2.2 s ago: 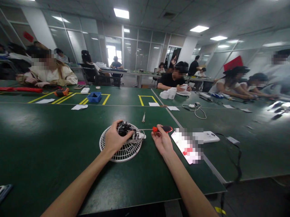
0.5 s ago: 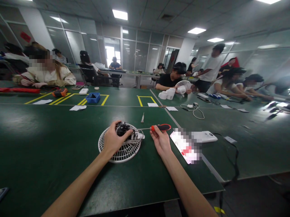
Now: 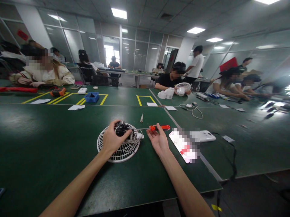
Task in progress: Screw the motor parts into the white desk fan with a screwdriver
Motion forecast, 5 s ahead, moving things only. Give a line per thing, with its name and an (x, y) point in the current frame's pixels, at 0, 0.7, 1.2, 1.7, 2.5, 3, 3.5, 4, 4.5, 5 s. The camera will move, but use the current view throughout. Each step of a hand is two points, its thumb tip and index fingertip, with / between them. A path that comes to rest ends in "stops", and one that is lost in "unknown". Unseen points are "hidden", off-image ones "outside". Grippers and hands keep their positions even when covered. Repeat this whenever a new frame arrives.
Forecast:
red and black screwdriver: (155, 128) (154, 128) (155, 128) (154, 128) (155, 128) (155, 129) (155, 127) (154, 130) (158, 133) (154, 132)
right hand: (156, 122)/(156, 126) (154, 125)/(157, 126) (154, 124)/(156, 126) (153, 127)/(158, 124) (154, 125)/(158, 124) (155, 124)/(157, 126) (155, 126)/(159, 125) (153, 126)/(156, 127) (157, 124)/(160, 128) (151, 130)/(155, 123)

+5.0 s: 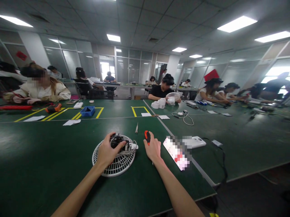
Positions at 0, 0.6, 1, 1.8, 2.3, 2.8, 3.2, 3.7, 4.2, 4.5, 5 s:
white fan grille with black motor: (115, 154) (68, 159) hidden hidden hidden outside outside outside outside outside (20, 166)
red and black screwdriver: (149, 141) (147, 143) (146, 144) (146, 144) (148, 144) (148, 145) (147, 144) (147, 145) (144, 144) stops
left hand: (124, 141)/(115, 133) (74, 142)/(67, 138) unknown
right hand: (146, 140)/(149, 132) (146, 142)/(147, 135) (146, 142)/(147, 135) (146, 142)/(147, 136) (146, 142)/(147, 135) (146, 143)/(146, 135) (146, 143)/(146, 135) (146, 143)/(146, 135) (142, 142)/(142, 134) (124, 153)/(124, 144) (122, 154)/(126, 143)

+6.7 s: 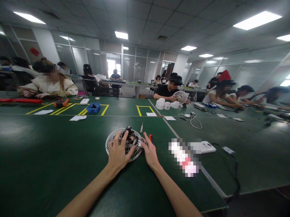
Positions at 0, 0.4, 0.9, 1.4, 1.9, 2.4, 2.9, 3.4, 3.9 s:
white fan grille with black motor: (125, 144) (120, 147) (118, 147) (119, 149) stops
left hand: (133, 145)/(126, 131) (130, 144)/(125, 132) (132, 151)/(136, 146) (129, 151)/(134, 148) (132, 149)/(131, 150) stops
right hand: (142, 142)/(143, 131) (145, 138)/(143, 132) (133, 153)/(127, 154) (131, 155)/(128, 155) (147, 149)/(142, 149) (151, 145)/(153, 138) (151, 138)/(153, 134) (151, 138)/(155, 133) (154, 136)/(160, 136)

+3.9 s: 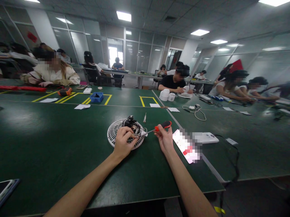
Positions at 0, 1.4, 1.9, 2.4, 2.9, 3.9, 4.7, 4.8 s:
left hand: (137, 136)/(134, 138) (139, 137)/(135, 138) (139, 137)/(136, 138) (139, 137)/(136, 137) (138, 137)/(138, 137) (137, 139)/(139, 138) (132, 129)/(126, 119) (131, 128)/(126, 120)
right hand: (158, 124)/(164, 125) (159, 124)/(165, 125) (158, 124)/(165, 124) (158, 124)/(165, 126) (159, 124)/(165, 126) (157, 124)/(158, 128) (160, 124)/(162, 127) (160, 124)/(161, 127)

